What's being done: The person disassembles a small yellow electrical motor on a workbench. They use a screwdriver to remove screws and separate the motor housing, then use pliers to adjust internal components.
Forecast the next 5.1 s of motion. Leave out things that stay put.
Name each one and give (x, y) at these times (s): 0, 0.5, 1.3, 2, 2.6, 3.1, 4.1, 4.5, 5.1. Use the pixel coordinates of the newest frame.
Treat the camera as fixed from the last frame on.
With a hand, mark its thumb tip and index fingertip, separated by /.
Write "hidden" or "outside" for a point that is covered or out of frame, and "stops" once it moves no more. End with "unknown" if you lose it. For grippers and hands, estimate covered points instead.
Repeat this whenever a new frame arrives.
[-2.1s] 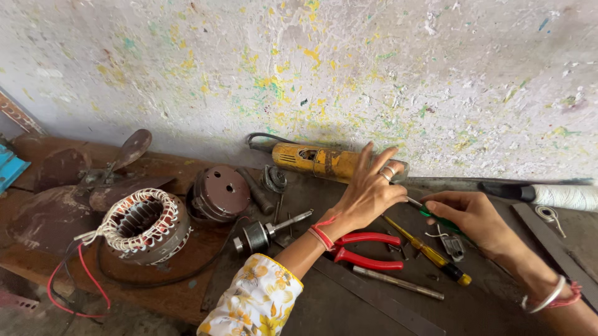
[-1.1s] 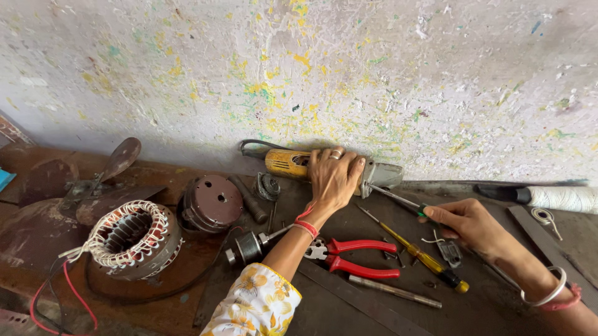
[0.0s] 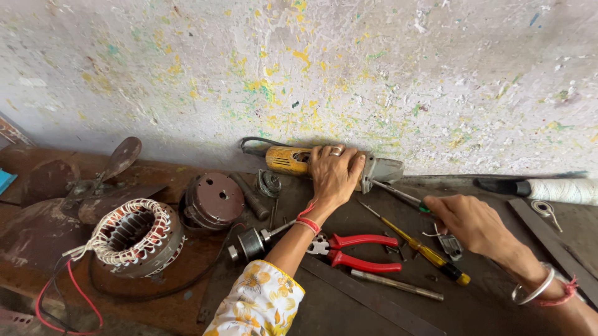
green-handled screwdriver: (424, 205) (427, 201) (430, 196) (432, 197) (432, 200) (425, 215) (420, 219) stops
left hand: (363, 157)/(354, 150) (363, 156)/(354, 151) (391, 189)/(389, 183) (384, 188)/(382, 182) (364, 191)/(366, 171) (375, 182)/(374, 175) stops
right hand: (426, 205)/(429, 205) (415, 208)/(427, 190) (428, 209)/(439, 185) (455, 192)/(448, 198) (440, 212)/(450, 197) (435, 217)/(433, 208) (426, 228)/(430, 216) stops

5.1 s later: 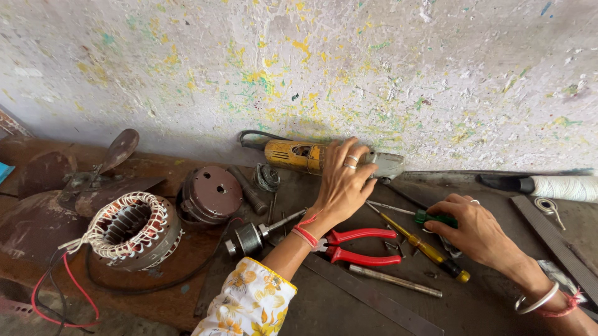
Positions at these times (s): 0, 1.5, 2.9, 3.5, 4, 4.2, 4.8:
gray metal gear housing: (387, 165) (386, 165) (383, 169) (384, 167) (382, 168) (381, 172) (382, 182)
green-handled screwdriver: (420, 216) (418, 217) (466, 199) (450, 220) (477, 249) stops
left hand: (373, 181)/(370, 172) (374, 178)/(373, 174) (405, 221)/(405, 220) (346, 179)/(358, 139) (344, 179)/(354, 142) (342, 178)/(357, 142) (340, 190)/(353, 157)
right hand: (425, 225)/(431, 214) (425, 225)/(430, 213) (470, 204)/(469, 202) (448, 221)/(456, 220) (433, 202)/(439, 175) (405, 192)/(419, 159) (370, 196)/(385, 174)

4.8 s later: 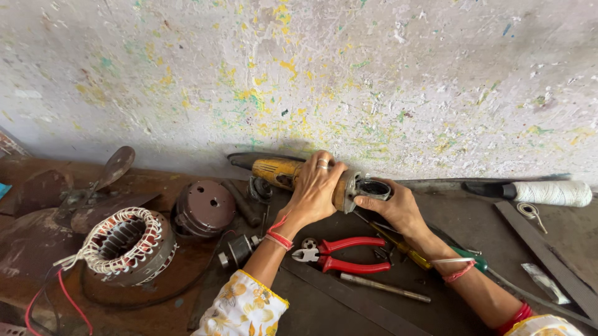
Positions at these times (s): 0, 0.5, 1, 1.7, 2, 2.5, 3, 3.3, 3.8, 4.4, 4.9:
gray metal gear housing: (368, 190) (370, 190) (371, 191) (373, 179) (372, 178) (373, 179) (371, 178) (370, 178) (373, 179) (374, 176) (371, 174)
metal rod: (385, 287) (385, 287) (385, 287) (385, 287) (385, 287) (385, 287) (381, 284) (381, 284) (397, 223) (362, 197) (337, 172)
left hand: (328, 199)/(340, 167) (335, 196)/(344, 163) (333, 194)/(343, 164) (341, 194)/(339, 156) (340, 194)/(335, 156) (340, 195)/(338, 158) (339, 192)/(334, 155) (343, 196)/(329, 149) (338, 195)/(320, 150) (302, 180)/(285, 167) (299, 181)/(291, 178)
right hand: (356, 204)/(371, 182) (359, 207)/(372, 182) (361, 208)/(376, 182) (399, 178)/(414, 161) (406, 203)/(407, 205) (353, 272)/(358, 258) (359, 286)/(361, 275) (377, 278)/(382, 277) (390, 213)/(386, 217) (351, 202)/(334, 168) (324, 168)/(326, 164)

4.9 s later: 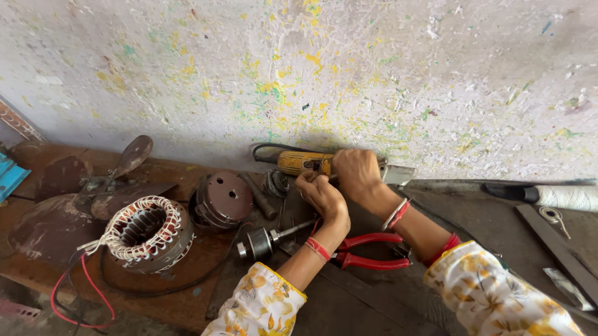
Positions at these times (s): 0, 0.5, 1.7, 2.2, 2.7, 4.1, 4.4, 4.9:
yellow angle grinder body: (325, 166) (330, 159) (343, 165) (344, 165) (345, 166) (345, 167) (343, 167) (338, 166)
gray metal gear housing: (397, 175) (419, 181) (416, 176) (415, 176) (412, 179) (408, 181) (419, 181) (415, 178)
metal rod: (360, 171) (384, 176) (450, 145) (466, 158) (429, 159) (444, 167) (493, 162) (504, 239)
left hand: (322, 178)/(313, 174) (333, 159)/(334, 154) (350, 165)/(352, 162) (352, 167)/(351, 163) (354, 170)/(349, 164) (352, 165)/(353, 163) (348, 165)/(349, 163) (334, 161)/(342, 159)
right hand: (347, 166)/(350, 162) (351, 185)/(357, 149) (452, 144)/(449, 142) (458, 161)/(444, 149) (427, 161)/(428, 158) (441, 159)/(433, 158) (490, 156)/(491, 168) (457, 197)/(462, 186)

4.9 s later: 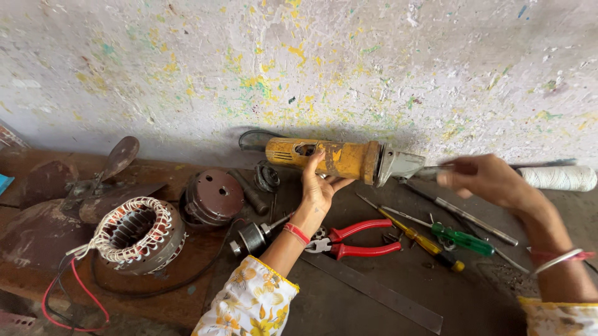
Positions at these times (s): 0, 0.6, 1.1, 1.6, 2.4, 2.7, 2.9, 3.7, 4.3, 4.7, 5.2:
yellow angle grinder body: (323, 158) (321, 161) (317, 168) stops
gray metal gear housing: (400, 165) (397, 176) (382, 188) (384, 187) (406, 184) (411, 184) (419, 175) (462, 195) (483, 198) stops
left hand: (319, 153)/(328, 151) (316, 155)/(328, 150) (309, 154)/(323, 152) (305, 154)/(321, 153) (295, 155)/(318, 152) stops
right hand: (440, 182)/(445, 170) (375, 199)/(400, 154) (365, 210)/(382, 171) (372, 206)/(392, 167) (433, 162)/(411, 165) (439, 161)/(415, 165) (445, 157)/(428, 160) (471, 167)/(481, 177) (502, 159)/(513, 164) (383, 192)/(386, 185) (354, 194)/(365, 180)

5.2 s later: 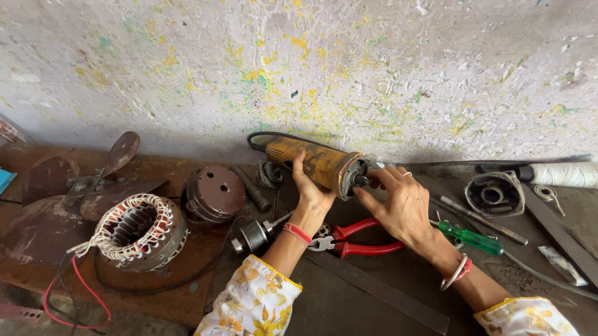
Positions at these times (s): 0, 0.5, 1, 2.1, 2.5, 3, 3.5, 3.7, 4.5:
yellow tester screwdriver: (420, 235) (420, 235) (420, 235) (420, 235) (421, 238) (422, 220) (413, 216) (411, 221) (392, 226)
right hand: (358, 191)/(369, 176) (360, 197)/(368, 179) (352, 202)/(365, 177) (407, 219)/(415, 213) (416, 225)/(420, 219) (415, 218)/(420, 214) (405, 219)/(405, 210) (403, 227)/(404, 218) (385, 226)/(383, 223)

